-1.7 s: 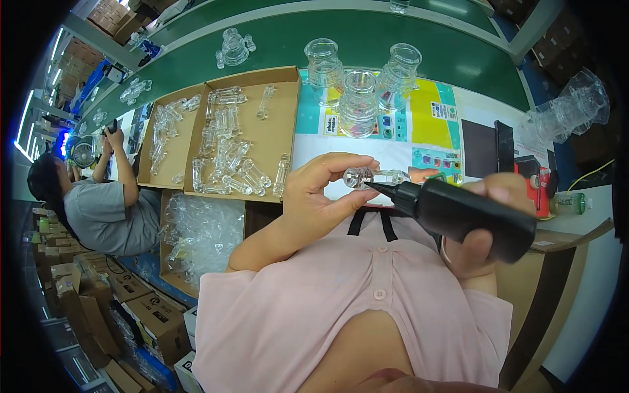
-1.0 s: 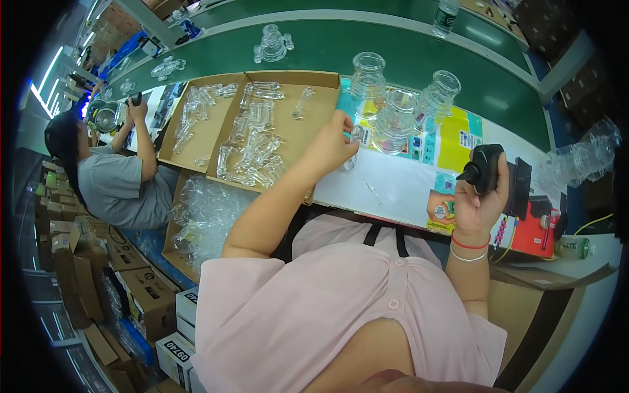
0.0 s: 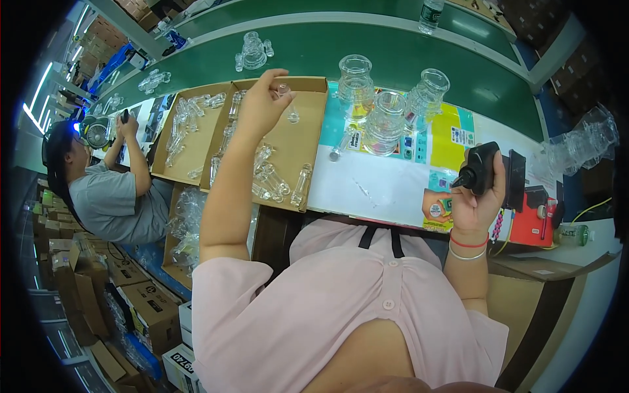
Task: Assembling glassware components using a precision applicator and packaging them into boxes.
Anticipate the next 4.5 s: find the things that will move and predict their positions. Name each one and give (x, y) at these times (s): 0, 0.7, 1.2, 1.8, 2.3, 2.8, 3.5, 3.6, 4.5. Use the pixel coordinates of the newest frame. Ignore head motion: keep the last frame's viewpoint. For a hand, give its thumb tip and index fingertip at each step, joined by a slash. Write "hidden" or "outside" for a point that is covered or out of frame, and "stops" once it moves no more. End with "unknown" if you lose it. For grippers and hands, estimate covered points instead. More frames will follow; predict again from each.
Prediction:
black glue applicator bottle: (479, 167) (492, 195) (486, 225) (489, 213) (485, 233) (469, 263) (467, 271) (462, 274) (496, 236)
small clear glass arm piece: (288, 103) (423, 176) (426, 179) (430, 182) (425, 181) (421, 190) (420, 206) (418, 205) (425, 187)
left hand: (293, 95)/(287, 85) (398, 200)/(390, 176) (395, 204)/(389, 181) (398, 205)/(393, 185) (393, 200)/(397, 182) (391, 202)/(399, 179) (399, 224)/(407, 189) (397, 223)/(406, 187) (396, 203)/(398, 176)
right hand: (500, 158)/(486, 150) (526, 198)/(508, 162) (510, 245)/(512, 189) (515, 222)/(510, 175) (489, 253)/(515, 200) (458, 296)/(507, 256) (459, 307)/(505, 270) (452, 308)/(498, 276) (510, 273)/(549, 214)

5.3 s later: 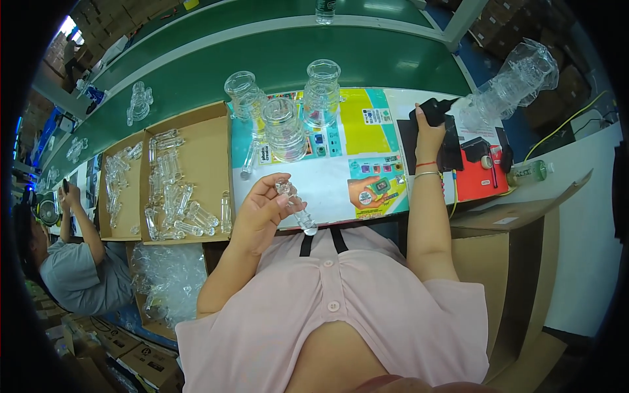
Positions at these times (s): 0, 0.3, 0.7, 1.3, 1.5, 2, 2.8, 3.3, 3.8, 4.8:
black glue applicator bottle: (432, 111) (425, 116) (418, 120) stops
small clear glass arm piece: (297, 207) (296, 206) (301, 198) (326, 140) (336, 153) (330, 191) (321, 205) (317, 212) (301, 192) (233, 250)
large clear glass body: (284, 129) (284, 129) (284, 129) (289, 125) (282, 143) (256, 179) (326, 286) (267, 176) (245, 192) (201, 219)
left hand: (286, 200)/(286, 178) (288, 194)/(292, 176) (295, 187)/(299, 182) (298, 153)/(263, 124) (299, 176)/(265, 135) (290, 244)/(262, 166) (317, 294)/(332, 236) (284, 230)/(276, 165) (282, 250)/(252, 180) (194, 233)/(204, 190)
right hand: (421, 109)/(424, 106) (418, 113)/(432, 109) (382, 161)/(383, 129) (340, 124)/(329, 117) (352, 127)/(334, 117) (346, 192)/(331, 157) (363, 260)/(311, 238) (306, 135)/(278, 140) (313, 195)/(295, 180) (272, 182)/(260, 169)

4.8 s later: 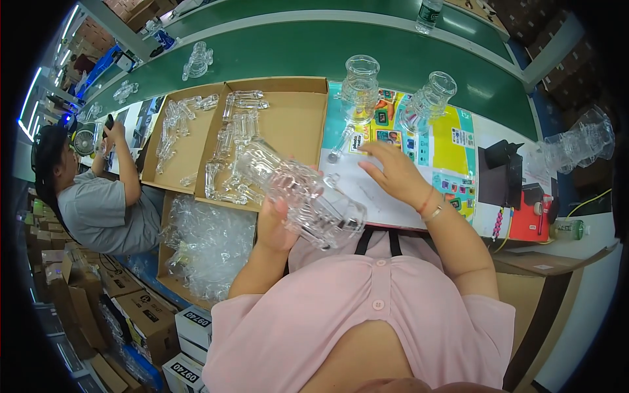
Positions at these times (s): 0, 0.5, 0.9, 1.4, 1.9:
small clear glass arm piece: (342, 143) (342, 143) (363, 144) (401, 175) (402, 183)
small clear glass arm piece: (316, 232) (313, 226) (313, 227) (336, 231) (335, 235)
large clear glass body: (300, 192) (298, 185) (304, 182) (339, 177) (341, 178)
left hand: (283, 204)/(295, 161) (294, 199)/(289, 159) (298, 195)/(294, 155) (336, 197)/(327, 146) (339, 201)/(328, 148)
right hand: (363, 173)/(354, 156) (340, 144)/(358, 137) (366, 160)/(365, 142) (417, 169)/(392, 147) (408, 193)/(404, 159)

